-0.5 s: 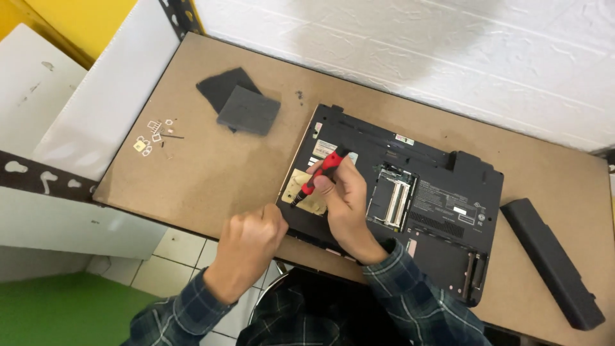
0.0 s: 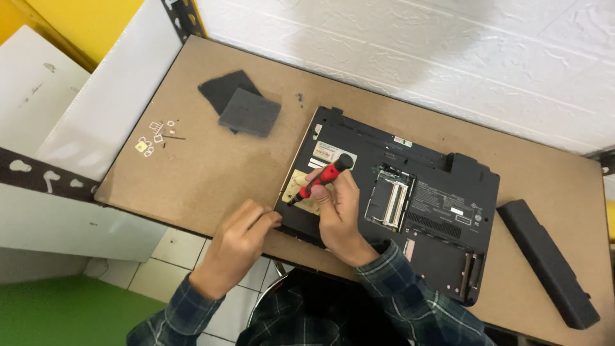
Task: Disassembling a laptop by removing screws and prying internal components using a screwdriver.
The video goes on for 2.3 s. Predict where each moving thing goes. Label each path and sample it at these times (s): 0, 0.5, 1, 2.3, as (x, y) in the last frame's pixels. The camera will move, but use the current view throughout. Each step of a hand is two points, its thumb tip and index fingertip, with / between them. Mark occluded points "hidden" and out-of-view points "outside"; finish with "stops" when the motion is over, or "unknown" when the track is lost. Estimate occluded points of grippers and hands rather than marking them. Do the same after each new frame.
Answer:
red and black screwdriver: (322, 179) (320, 181) (330, 173) (342, 166)
small metal screwdriver bit: hidden (263, 210) (268, 204) (286, 200)
left hand: (274, 216)/(277, 219) (258, 207)/(261, 208) (260, 198)/(268, 199) (285, 204)/(281, 187)
right hand: (317, 182)/(309, 181) (317, 186)/(306, 181) (332, 170)/(317, 168) (349, 162)/(331, 160)

